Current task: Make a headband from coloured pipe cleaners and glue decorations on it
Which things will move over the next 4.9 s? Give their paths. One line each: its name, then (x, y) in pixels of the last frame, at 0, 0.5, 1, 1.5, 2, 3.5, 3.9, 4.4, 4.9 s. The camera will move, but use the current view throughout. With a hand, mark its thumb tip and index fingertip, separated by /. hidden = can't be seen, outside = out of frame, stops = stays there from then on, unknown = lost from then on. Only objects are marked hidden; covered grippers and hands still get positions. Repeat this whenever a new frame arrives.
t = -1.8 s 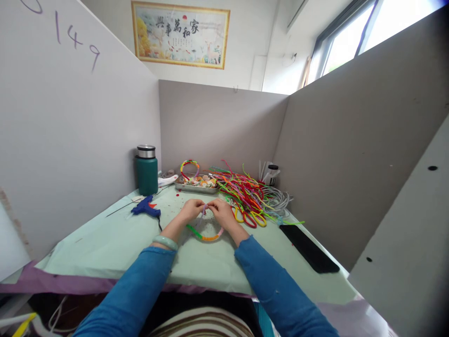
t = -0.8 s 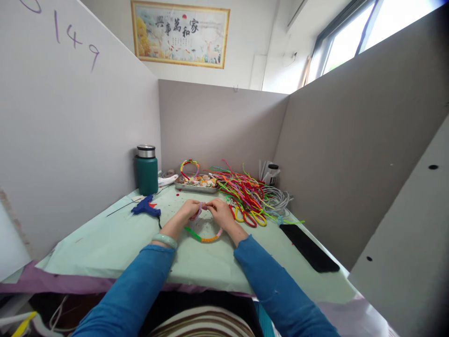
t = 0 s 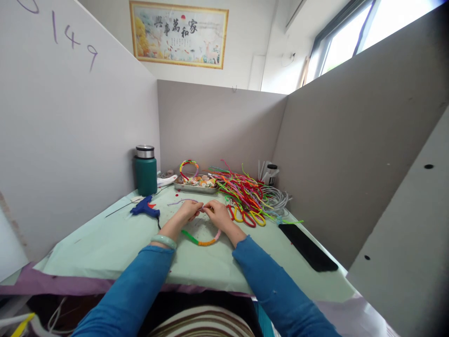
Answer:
lilac pipe cleaner: (184, 201) (189, 199) (202, 207) (203, 209) (205, 212) (197, 200) (205, 208) stops
left hand: (204, 204)/(201, 212) (206, 207)/(209, 205) (205, 204)/(206, 206) (208, 204)/(204, 211) (207, 211)/(206, 210) (206, 206)/(207, 206) (205, 209)/(207, 206) (206, 207)/(207, 209) (207, 207)/(207, 204)

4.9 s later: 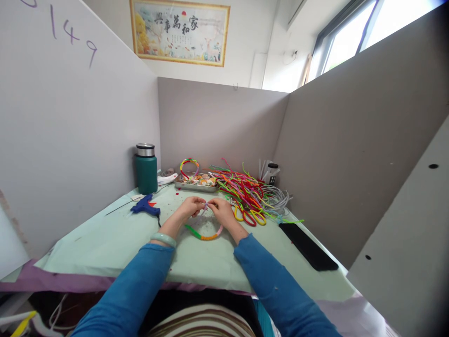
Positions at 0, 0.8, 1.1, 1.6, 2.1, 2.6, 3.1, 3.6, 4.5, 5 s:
lilac pipe cleaner: (204, 210) (204, 209) (203, 205) (192, 200) (196, 199) (205, 207) stops

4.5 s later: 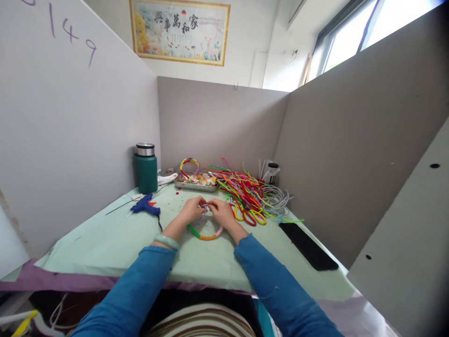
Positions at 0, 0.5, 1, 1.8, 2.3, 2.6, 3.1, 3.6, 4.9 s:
lilac pipe cleaner: (205, 209) (206, 208) (196, 200) (204, 201) (207, 204) (207, 204) (205, 208) (205, 212) (204, 206)

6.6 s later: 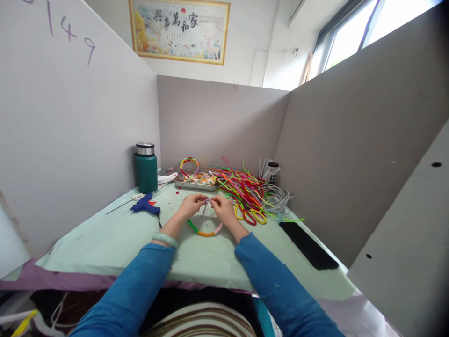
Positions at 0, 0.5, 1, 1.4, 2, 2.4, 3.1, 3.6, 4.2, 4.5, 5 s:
lilac pipe cleaner: (205, 207) (205, 208) (206, 201) (201, 199) (201, 199) (203, 195) (205, 207) (205, 211) (208, 212) (207, 204) (204, 203)
left hand: (206, 202)/(208, 200) (206, 205)/(209, 198) (207, 202)/(208, 204) (207, 202)/(204, 208) (206, 202)/(204, 209) (205, 204)/(210, 201) (205, 204)/(208, 205) (207, 204)/(209, 199) (206, 207)/(207, 205) (207, 205)/(208, 207) (207, 202)/(204, 211)

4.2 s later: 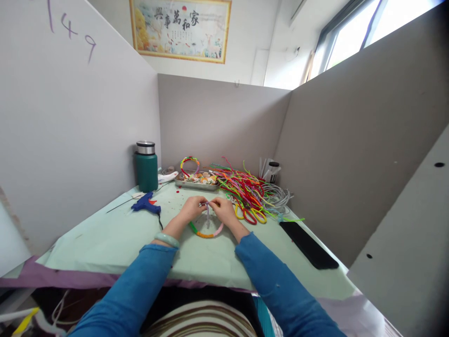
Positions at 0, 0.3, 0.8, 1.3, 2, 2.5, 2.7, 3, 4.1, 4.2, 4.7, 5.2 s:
lilac pipe cleaner: (208, 212) (207, 203) (204, 202) (206, 195) (207, 201) (206, 206) (207, 207) (206, 207) (205, 201) (206, 200) (208, 201) (207, 204)

